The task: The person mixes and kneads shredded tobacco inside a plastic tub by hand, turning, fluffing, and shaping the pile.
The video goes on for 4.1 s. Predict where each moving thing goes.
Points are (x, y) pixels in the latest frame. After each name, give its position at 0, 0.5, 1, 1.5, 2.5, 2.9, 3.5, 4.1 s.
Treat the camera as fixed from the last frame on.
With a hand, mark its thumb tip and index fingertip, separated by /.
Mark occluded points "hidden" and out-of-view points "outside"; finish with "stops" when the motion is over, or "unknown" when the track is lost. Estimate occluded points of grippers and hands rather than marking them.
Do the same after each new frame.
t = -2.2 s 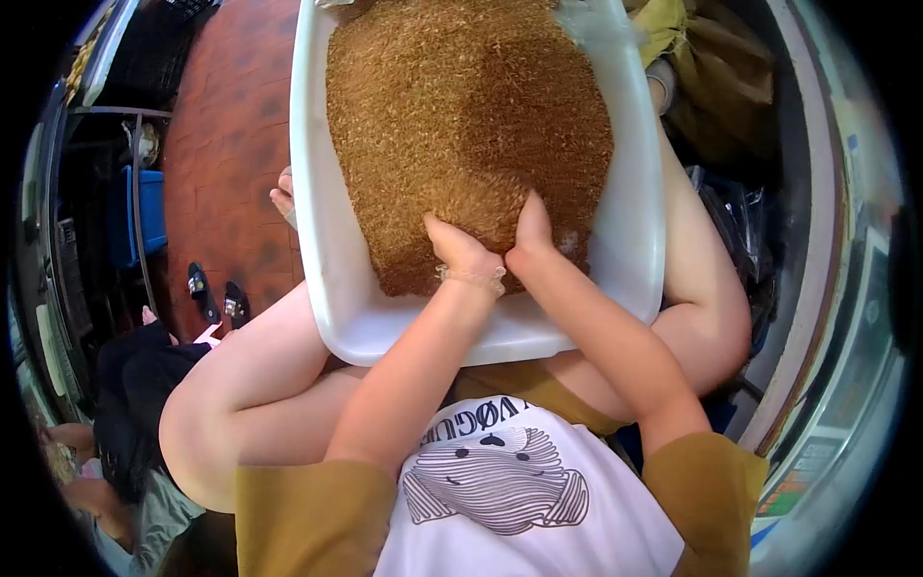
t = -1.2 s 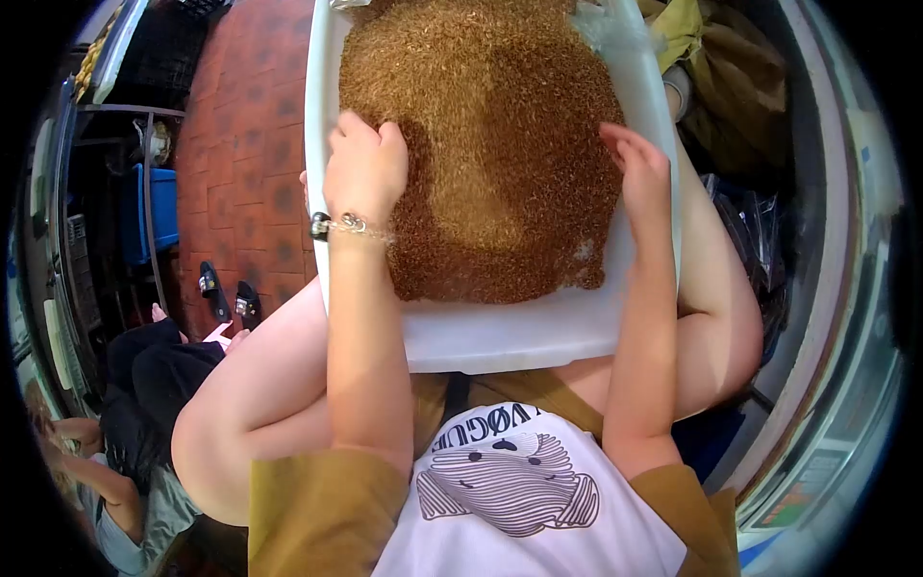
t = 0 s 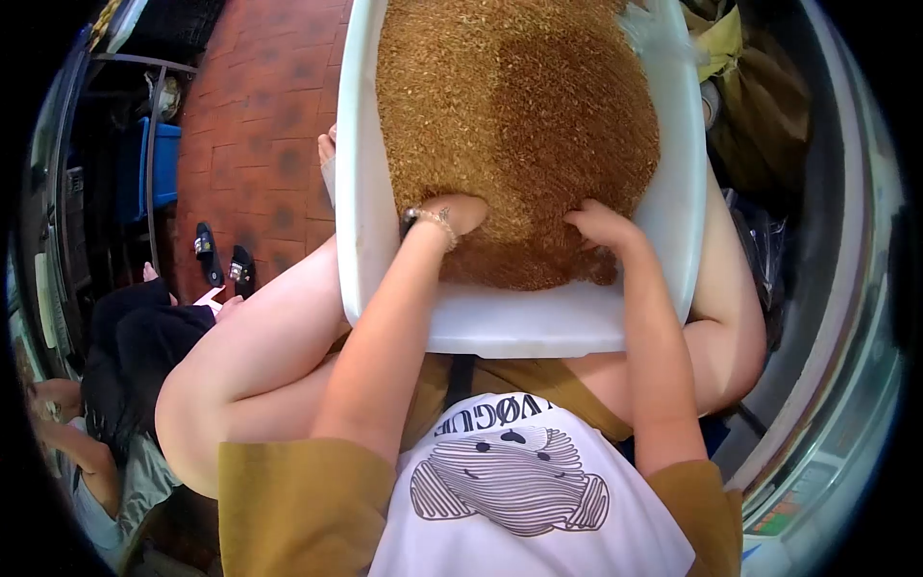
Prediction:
pile of brown shredded tobacco: (516, 133) (517, 119) (532, 117) (531, 120) (517, 126) (513, 130) (510, 133) (514, 125)
left hand: (478, 211)/(469, 218) (482, 151)/(517, 143) outside (418, 81)/(440, 86) (435, 218)/(432, 205) (427, 223)/(424, 208) (426, 223)/(425, 209) (428, 224)/(436, 198)
right hand: (568, 214)/(575, 210) (566, 177)/(544, 166) (599, 1)/outside (577, 143)/(551, 152) (500, 201)/(507, 179) (486, 198)/(508, 195) (484, 196)/(509, 193) (483, 209)/(507, 204)

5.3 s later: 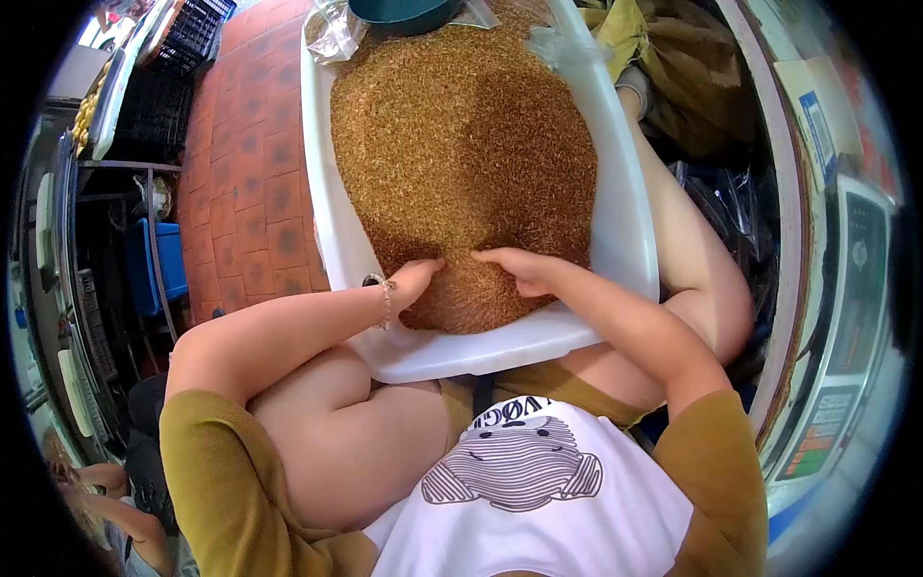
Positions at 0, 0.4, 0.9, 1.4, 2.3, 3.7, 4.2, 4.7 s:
left hand: (443, 267)/(445, 270) (451, 257)/(449, 255) (394, 112)/(404, 121) (424, 292)/(405, 292) (435, 266)/(440, 277) (421, 306)/(403, 294) (421, 257)/(430, 272) (382, 140)/(406, 142)
right hand: (473, 254)/(464, 273) (472, 233)/(461, 243) (485, 101)/(481, 90) (536, 230)/(542, 229) (461, 259)/(453, 272) (499, 248)/(505, 246) (465, 249)/(453, 258) (450, 128)/(437, 148)

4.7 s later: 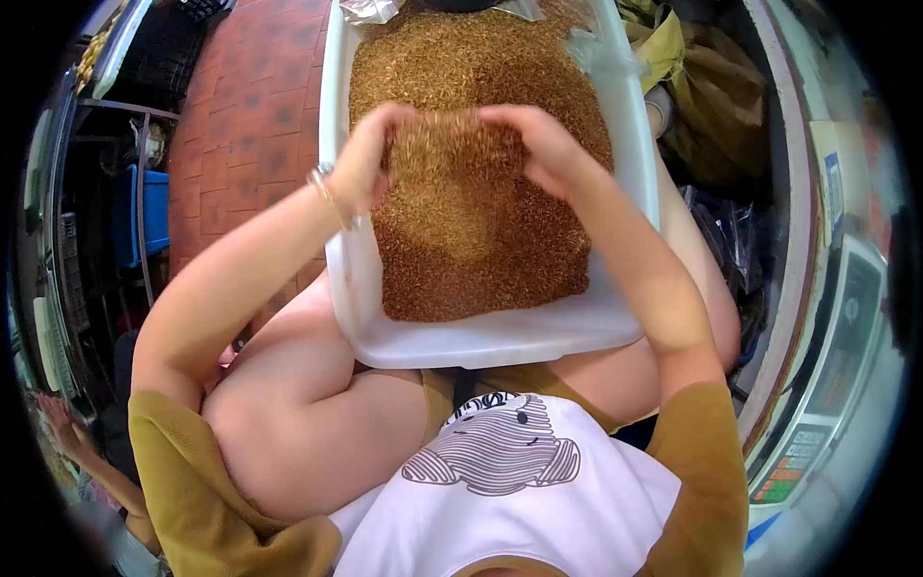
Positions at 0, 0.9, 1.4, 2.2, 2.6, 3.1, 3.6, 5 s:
left hand: (410, 111)/(433, 118) (419, 292)/(404, 305) (426, 263)/(414, 268) (435, 244)/(441, 261) (440, 188)/(453, 200) (406, 12)/(432, 21) (461, 198)/(467, 208) (409, 288)/(424, 268)
right hand: (483, 112)/(465, 129) (564, 227)/(568, 227) (522, 240)/(525, 241) (471, 247)/(450, 255) (474, 183)/(462, 195) (533, 55)/(501, 57) (551, 208)/(554, 207) (536, 252)/(535, 249)

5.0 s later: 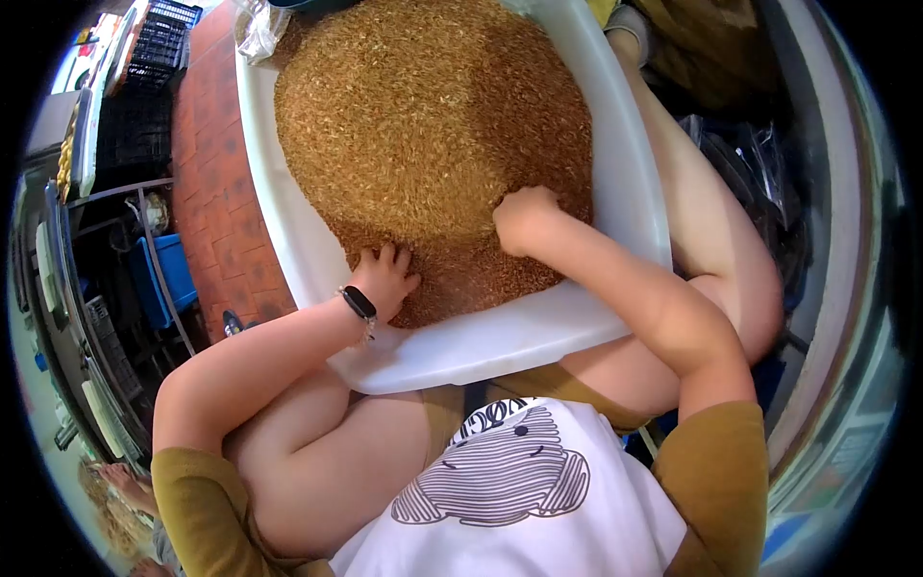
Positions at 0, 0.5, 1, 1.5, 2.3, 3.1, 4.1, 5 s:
pile of brown shredded tobacco: (437, 151) (438, 151) (434, 147) (410, 147) (408, 138) (427, 164) (438, 169) (433, 157)
left hand: (397, 303)/(409, 279) (409, 268)/(401, 267) (406, 246)/(414, 258) (346, 143)/(375, 156) (354, 232)/(372, 221) (395, 316)/(382, 310) (393, 281)/(389, 277) (413, 247)/(446, 247)
right hand: (523, 236)/(524, 230) (493, 250)/(494, 249) (444, 255)/(434, 272) (401, 153)/(393, 162) (535, 156)/(534, 144) (531, 95)/(539, 64) (551, 209)/(556, 194) (490, 234)/(474, 245)

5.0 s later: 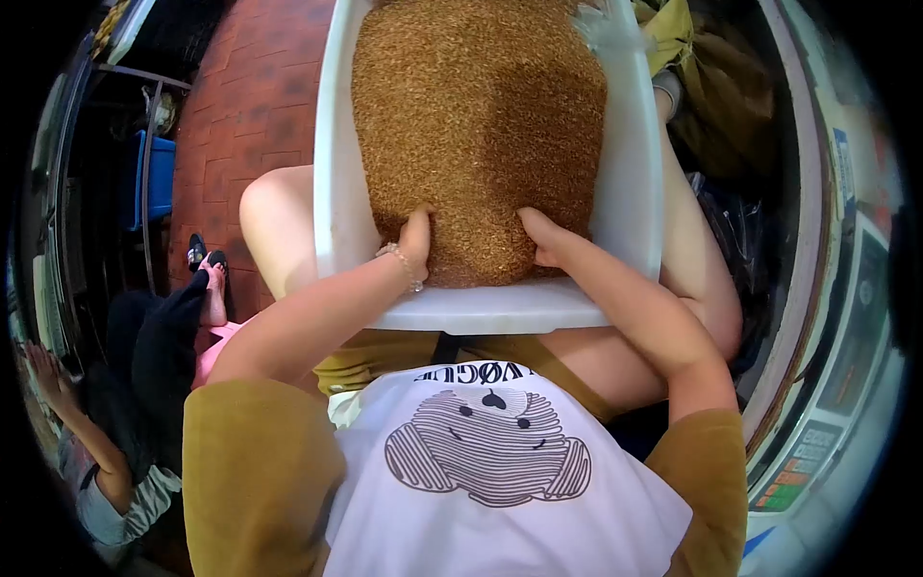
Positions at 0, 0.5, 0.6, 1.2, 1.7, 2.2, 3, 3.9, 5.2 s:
pile of brown shredded tobacco: (479, 133) (483, 120) (485, 114) (500, 114) (509, 124) (519, 125) (487, 112) (488, 131) (488, 118)
left hand: (434, 204)/(458, 218) (429, 163)/(464, 163) (427, 144)/(464, 138) (526, 85)/(542, 73) (452, 17)/(445, 1) (516, 28)/(514, 13) (587, 127)/(577, 93) (506, 246)/(513, 230) (480, 211)/(481, 223)
right hand: (506, 214)/(486, 223) (514, 163)/(484, 167) (523, 143)/(492, 141) (596, 92)/(580, 77) (566, 191)/(569, 196) (580, 187)/(578, 191) (573, 211)/(573, 212) (573, 209)/(573, 214) (502, 216)/(485, 228)

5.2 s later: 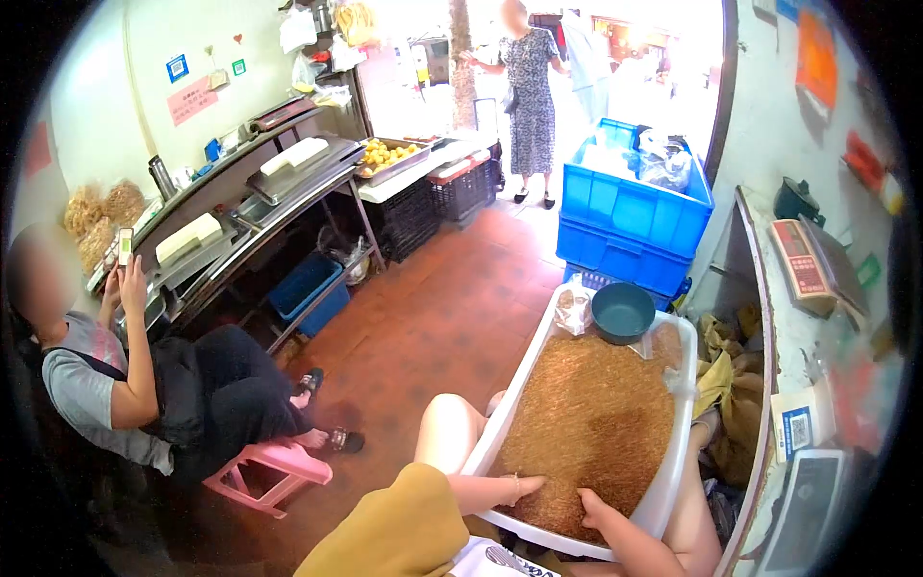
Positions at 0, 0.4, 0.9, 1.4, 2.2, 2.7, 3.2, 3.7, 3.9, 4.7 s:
left hand: (557, 487)/(552, 496) (559, 465)/(567, 478) (589, 400)/(596, 398) (518, 494)/(515, 492) (563, 432)/(583, 434) (559, 383)/(561, 379) (610, 382)/(596, 359) (638, 424)/(644, 396) (618, 447)/(632, 422) (565, 461)/(571, 466)
right hand: (572, 490)/(558, 496) (587, 474)/(574, 477) (622, 413)/(613, 406) (598, 492)/(604, 496) (609, 445)/(593, 439) (642, 425)/(635, 421) (655, 443)/(648, 438) (647, 443)/(642, 439) (640, 440)/(638, 439) (596, 458)/(579, 461)

